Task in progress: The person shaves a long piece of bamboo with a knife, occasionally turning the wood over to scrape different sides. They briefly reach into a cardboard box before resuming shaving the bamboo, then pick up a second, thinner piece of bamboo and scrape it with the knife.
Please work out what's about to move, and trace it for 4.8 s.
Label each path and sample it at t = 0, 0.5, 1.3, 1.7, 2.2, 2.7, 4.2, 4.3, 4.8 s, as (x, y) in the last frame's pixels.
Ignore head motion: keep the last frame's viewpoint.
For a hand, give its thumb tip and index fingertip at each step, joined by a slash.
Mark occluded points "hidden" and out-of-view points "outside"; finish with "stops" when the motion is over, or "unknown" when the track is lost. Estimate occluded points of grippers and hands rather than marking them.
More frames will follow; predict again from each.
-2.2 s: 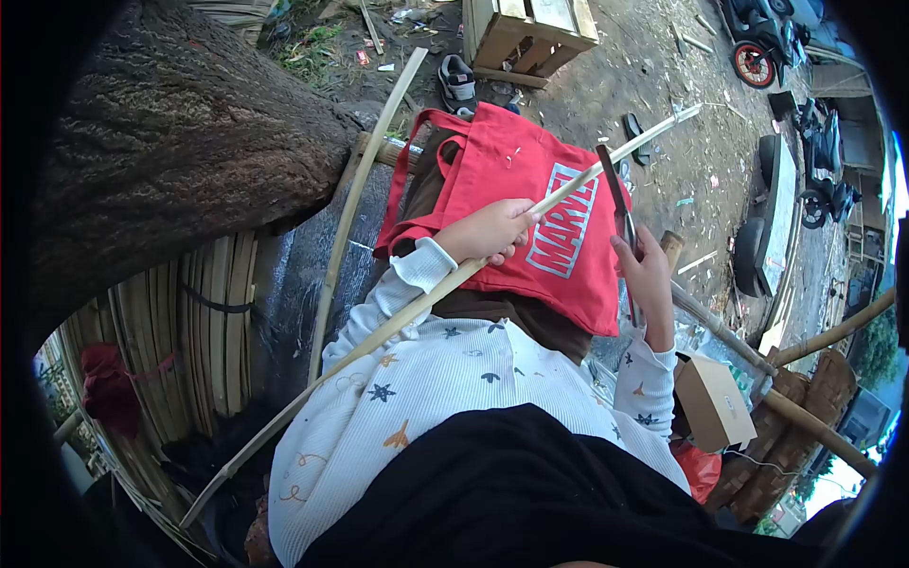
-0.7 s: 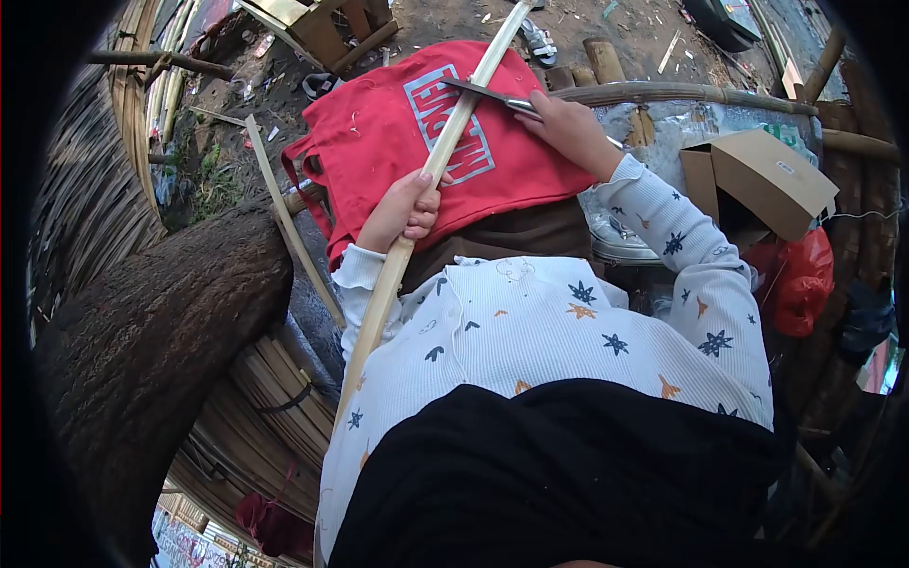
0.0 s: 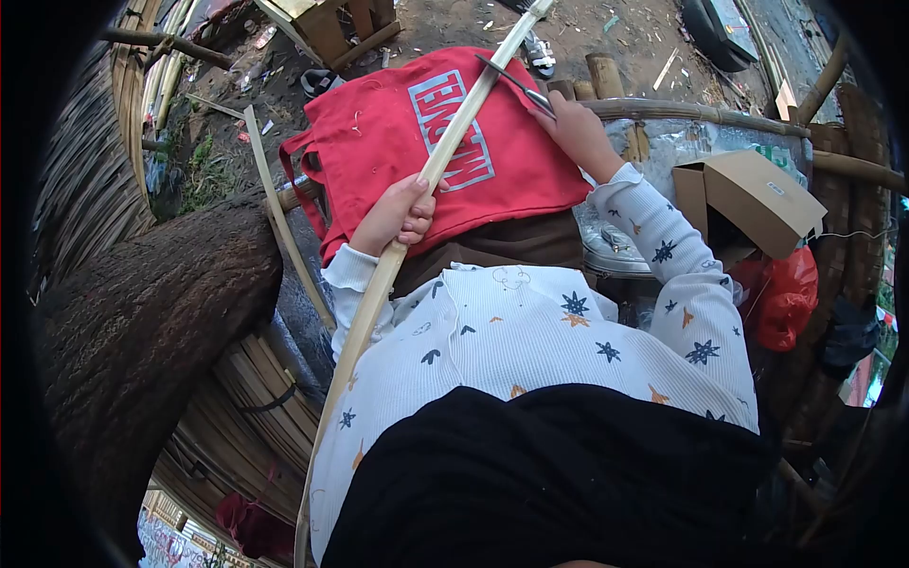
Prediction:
long wide bamboo strip: (408, 224) (388, 234) (418, 245) (425, 246) (427, 243) (426, 239) (427, 213) stops
knife with metal handle: (540, 101) (490, 157) (496, 162) (539, 129) (544, 111) (540, 113) (557, 79) (588, 59) (574, 66)
left hand: (426, 178)/(445, 188) (406, 169)/(430, 172) (446, 178)/(462, 191) (456, 182)/(466, 192) (460, 185)/(466, 194) (453, 185)/(464, 196) stops
right hand: (536, 116)/(556, 106) (517, 180)/(520, 153) (503, 184)/(518, 168) (537, 144)/(554, 141) (544, 123)/(557, 121) (539, 122)/(553, 116) (568, 74)/(573, 72) (589, 65)/(593, 63) (577, 72)/(583, 69)

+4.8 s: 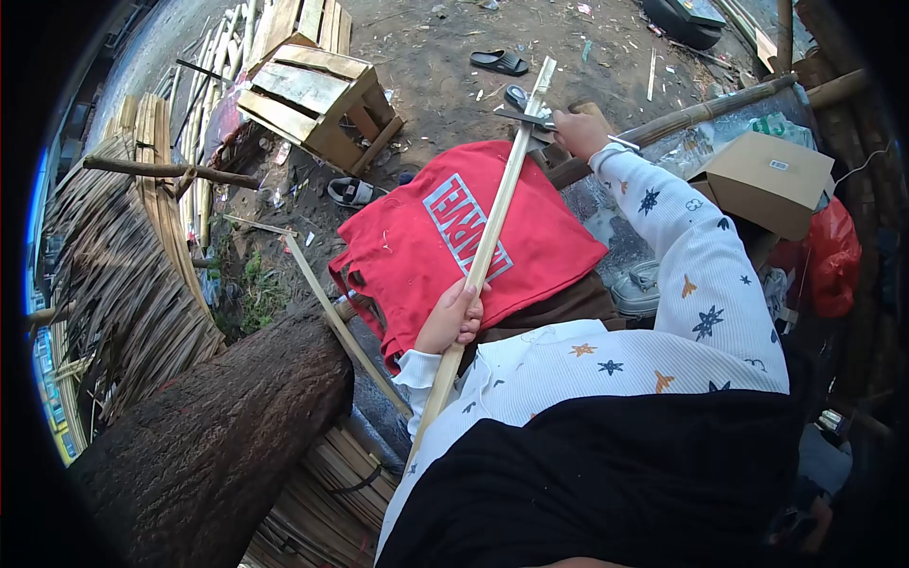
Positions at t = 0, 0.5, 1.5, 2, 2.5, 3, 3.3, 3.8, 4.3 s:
long wide bamboo strip: (464, 310) (466, 317) (478, 289) (475, 289) (475, 288) (481, 283) stops
knife with metal handle: (557, 128) (570, 117) (538, 169) (534, 179) (564, 178) (757, 261) (724, 211) (692, 152) (733, 212)
brown cardboard box: (763, 186) (763, 186) (763, 186) (763, 186) (763, 186) (763, 186) (740, 205) (722, 167) (739, 198)
right hand: (561, 132)/(565, 127) (565, 122)/(568, 120) (540, 180)/(548, 171) (529, 185)/(541, 184) (559, 186)/(570, 181) (764, 244)/(759, 247) (725, 194)/(720, 201) (692, 143)/(689, 152) (729, 202)/(728, 211)

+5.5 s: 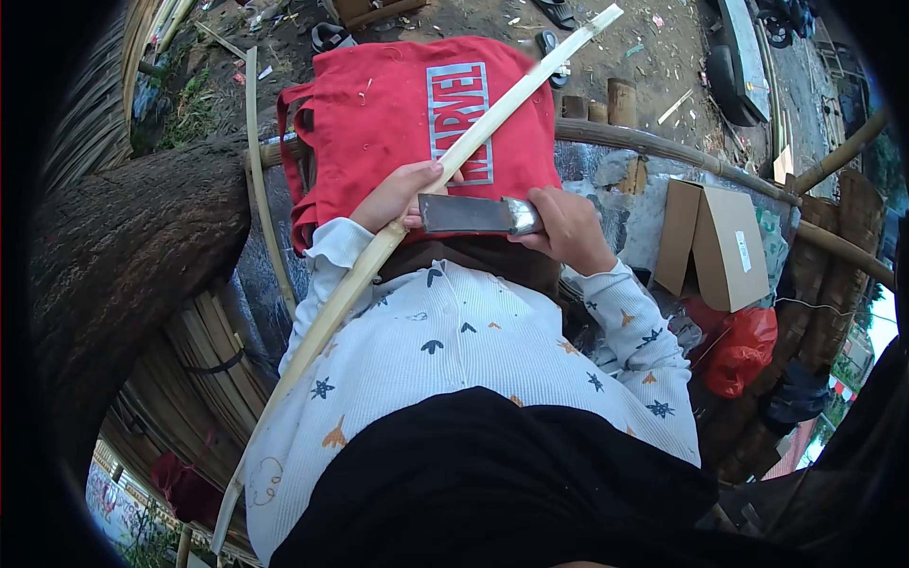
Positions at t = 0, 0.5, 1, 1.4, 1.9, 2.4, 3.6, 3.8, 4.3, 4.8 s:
long wide bamboo strip: (398, 227) (405, 228) (404, 232) (417, 221) (413, 222) (401, 233) (395, 228) (396, 228) (404, 232) (403, 236)
knife with metal handle: (511, 216) (550, 150) (535, 185) (556, 156) (540, 180) (565, 138) (566, 131) (524, 169) (549, 140) (533, 159)
right hand: (514, 229)/(533, 197) (542, 171)/(568, 171) (537, 192)/(564, 187) (548, 174)/(574, 172) (538, 198)/(564, 182) (556, 157)/(583, 158) (550, 148)/(573, 149) (519, 187)/(545, 170) (537, 152)/(564, 156) (532, 172)/(558, 173)

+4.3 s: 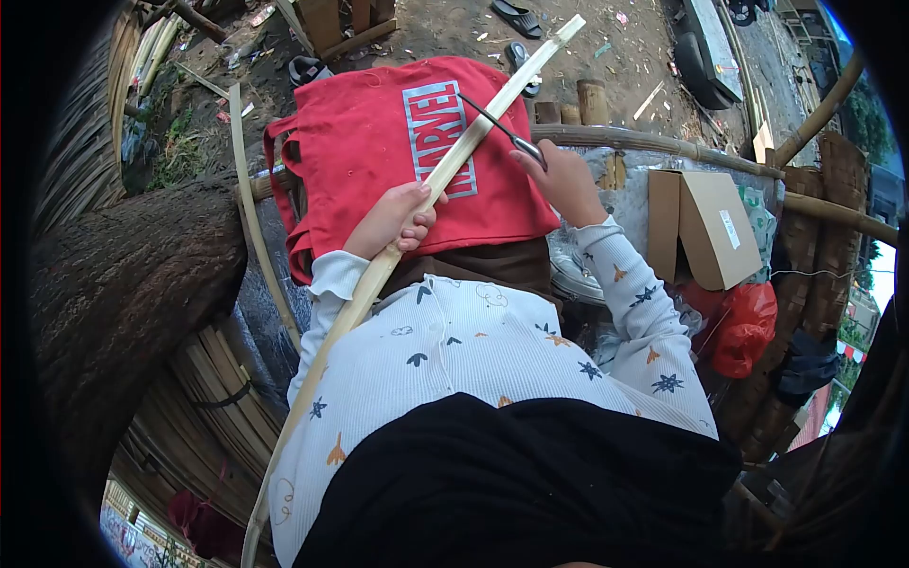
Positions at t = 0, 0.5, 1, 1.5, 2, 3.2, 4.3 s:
long wide bamboo strip: (395, 248) (394, 252) (386, 251) (329, 260) (310, 265) (260, 218) (333, 295)
knife with metal handle: (523, 146) (510, 166) (567, 113) (468, 159) (420, 256) (395, 249) (492, 144)
left hand: (427, 188)/(443, 202) (430, 194)/(442, 209) (426, 194)/(441, 209) (337, 172)/(361, 173) (304, 184)/(330, 181) (246, 200)/(274, 190) (337, 203)/(362, 209)
right hand: (513, 159)/(540, 159) (510, 178)/(536, 176) (564, 119)/(572, 147) (465, 193)/(470, 187) (440, 267)/(417, 243) (420, 255)/(416, 228) (470, 138)/(467, 131)

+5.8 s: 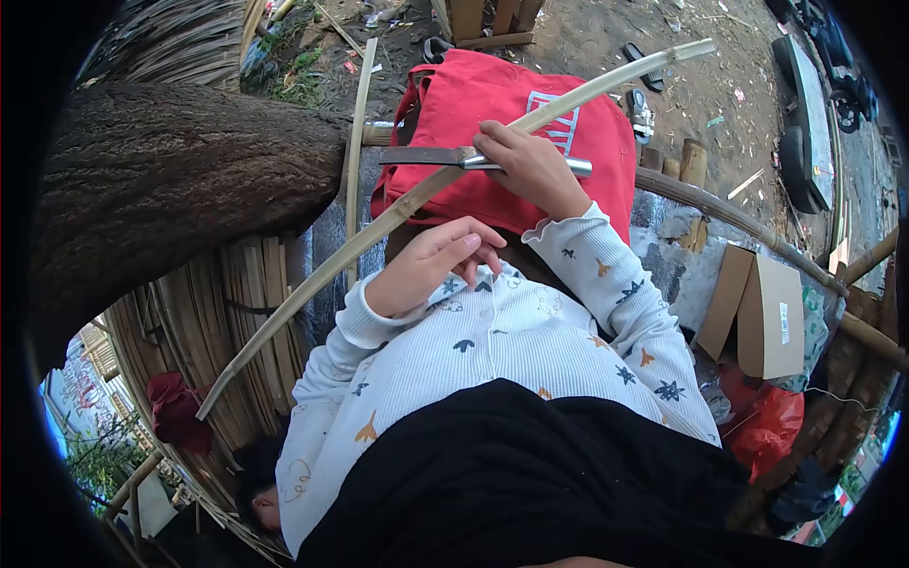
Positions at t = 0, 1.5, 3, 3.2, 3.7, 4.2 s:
long wide bamboo strip: (433, 185) (553, 203) (557, 195) stops
knife with metal handle: (480, 159) (642, 196) (626, 185) (628, 175) (638, 131) (651, 152)
left hand: (478, 237)/(496, 246) (578, 198)/(575, 211) (574, 180)/(563, 203) stops
right hand: (491, 170)/(481, 142) (647, 204)/(643, 207) (618, 184)/(631, 205) (615, 173)/(631, 196) (630, 127)/(643, 155) (643, 150)/(658, 172)

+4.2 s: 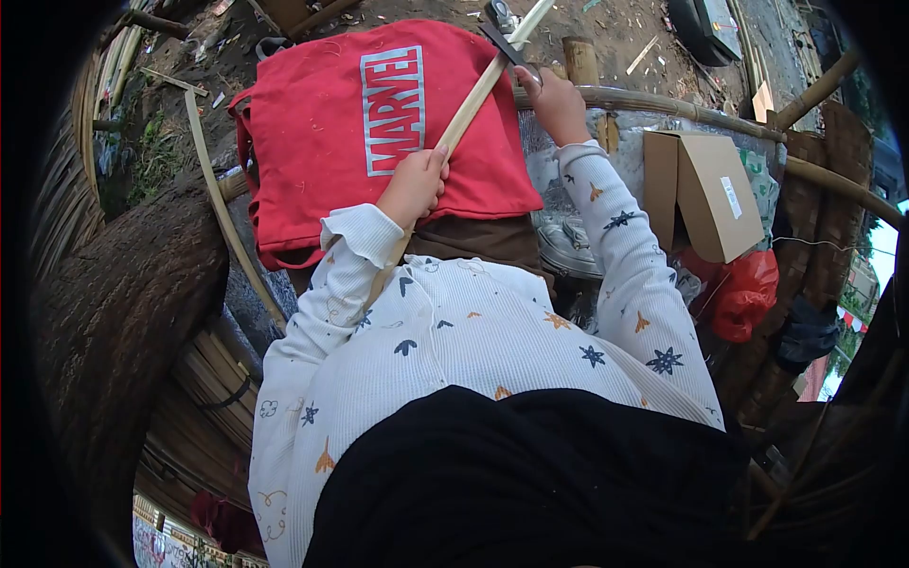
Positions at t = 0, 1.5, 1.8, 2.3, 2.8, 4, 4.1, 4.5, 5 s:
knife with metal handle: (525, 71) (526, 76) (518, 62) (519, 91) (486, 126) (476, 133) (475, 128) (476, 107) (516, 103)
right hand: (515, 74)/(541, 89) (514, 86)/(542, 79) (520, 71)/(540, 88) (506, 98)/(538, 105) (487, 129)/(511, 152) (458, 148)/(496, 142) (456, 143)/(494, 139) (459, 116)/(494, 118) (504, 111)/(537, 120)

